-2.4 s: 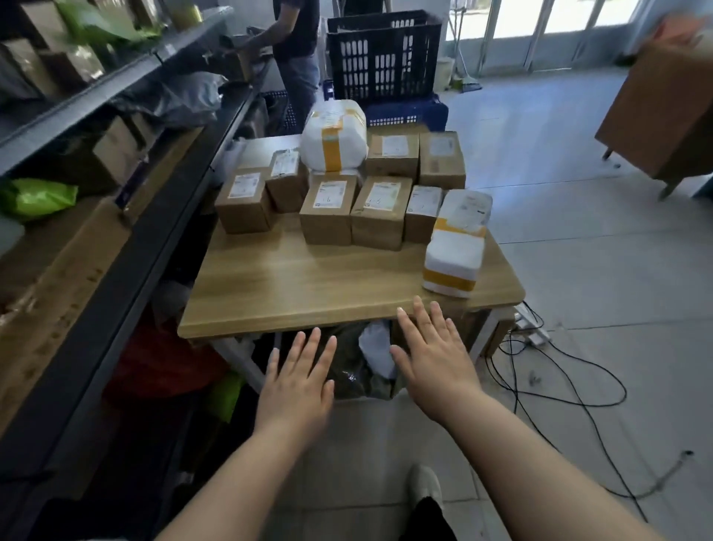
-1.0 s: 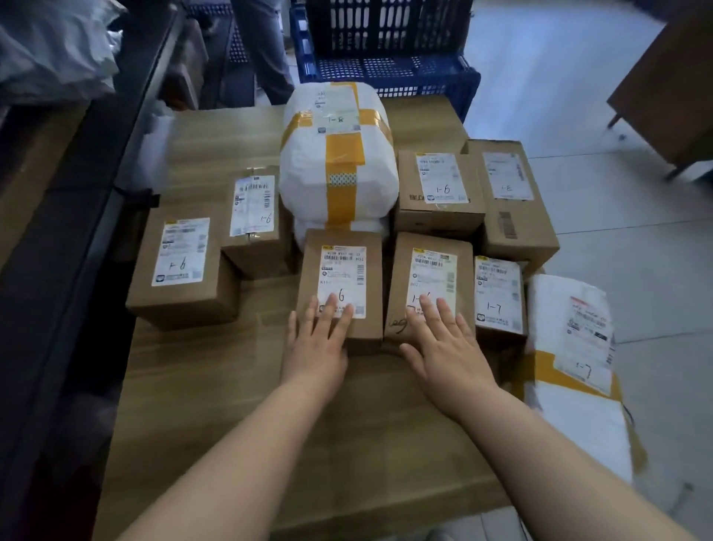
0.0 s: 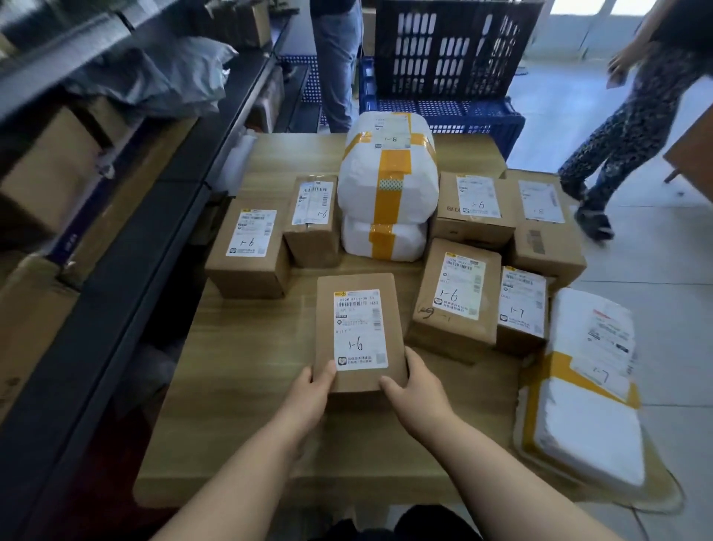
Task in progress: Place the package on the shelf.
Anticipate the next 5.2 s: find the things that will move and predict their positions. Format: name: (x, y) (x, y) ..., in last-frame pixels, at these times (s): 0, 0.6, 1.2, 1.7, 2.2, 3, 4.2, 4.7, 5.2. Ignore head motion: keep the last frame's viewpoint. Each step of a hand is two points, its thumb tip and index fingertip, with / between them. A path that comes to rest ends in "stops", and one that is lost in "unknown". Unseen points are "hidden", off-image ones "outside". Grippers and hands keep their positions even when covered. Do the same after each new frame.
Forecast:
large cardboard box marked 1-6: (360, 331) (298, 408) hidden hidden hidden hidden hidden hidden hidden
left hand: (333, 359)/(330, 362) outside/(275, 499) unknown
right hand: (382, 375)/(397, 342) (388, 429)/(377, 402) unknown

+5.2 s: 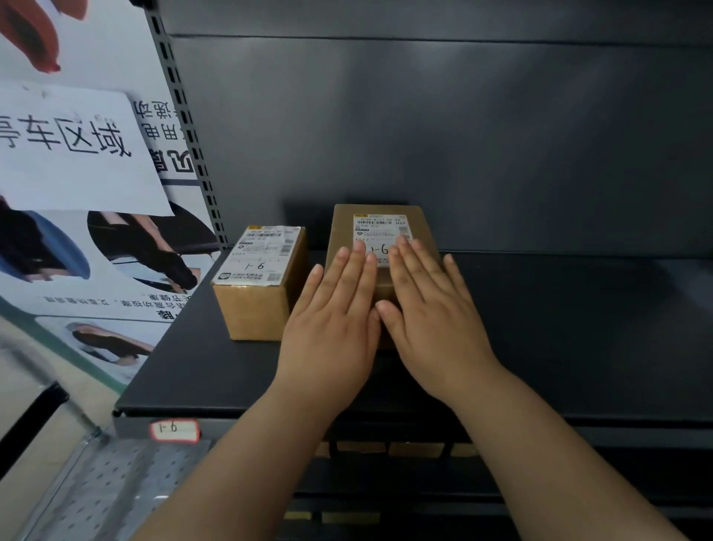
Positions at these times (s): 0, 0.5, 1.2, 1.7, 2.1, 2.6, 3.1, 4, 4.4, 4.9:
left hand: (372, 302)/(363, 256) (418, 355)/(419, 288) unknown
right hand: (382, 297)/(395, 244) (441, 367)/(494, 298) unknown

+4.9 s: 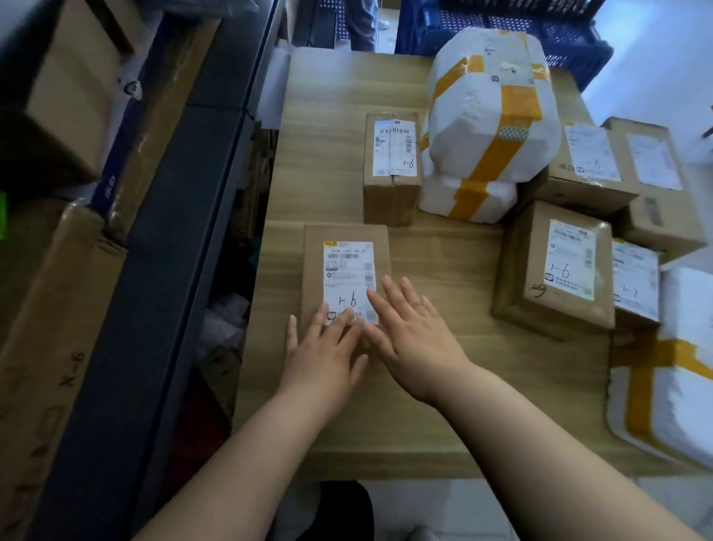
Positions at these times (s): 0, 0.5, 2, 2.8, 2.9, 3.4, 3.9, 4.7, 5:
medium cardboard box marked 1-6: (346, 284) (367, 310) hidden hidden hidden hidden hidden hidden hidden
left hand: (367, 345)/(361, 309) (342, 354)/(332, 334) unknown
right hand: (363, 322)/(369, 281) (392, 359)/(420, 327) unknown

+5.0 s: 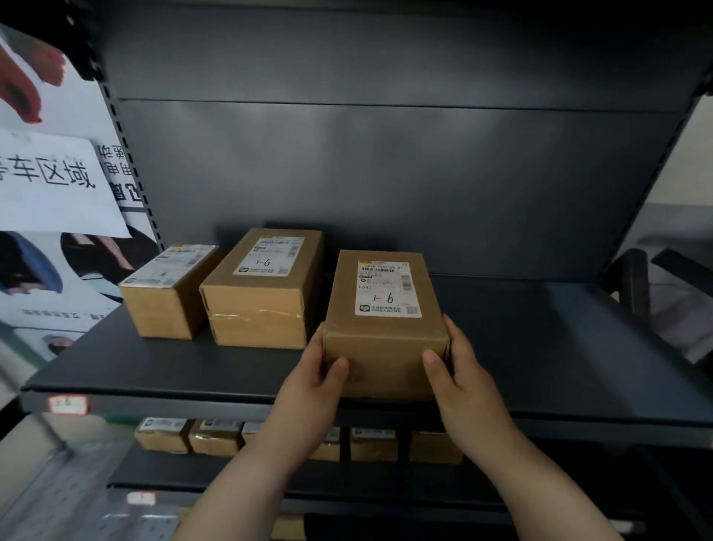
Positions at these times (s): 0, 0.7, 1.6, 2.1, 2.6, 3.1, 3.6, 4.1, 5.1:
medium cardboard box marked 1-6: (384, 320) (380, 286) (376, 281) (376, 287) stops
left hand: (345, 353)/(334, 315) (385, 338)/(369, 298) (389, 323)/(377, 281) (449, 474)/(464, 399) unknown
right hand: (422, 347)/(437, 305) (391, 341)/(402, 297) (406, 309)/(427, 256) (471, 502)/(521, 445) unknown

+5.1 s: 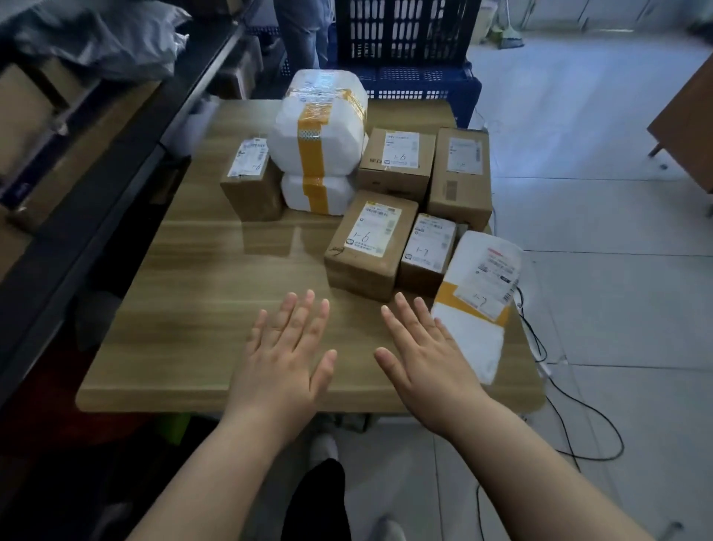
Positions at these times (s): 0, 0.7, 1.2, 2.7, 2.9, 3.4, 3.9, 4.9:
cardboard box marked 1-6 with black scribble: (371, 243) (367, 244) (349, 273) (288, 336) (141, 437) hidden hidden hidden
left hand: (331, 347)/(320, 296) (311, 244)/(305, 220) (313, 291)/(301, 269) (275, 438)/(264, 400) outside unknown
right hand: (375, 344)/(383, 298) (345, 254)/(363, 229) (330, 291)/(339, 257) (359, 428)/(371, 333) outside/(238, 412) unknown

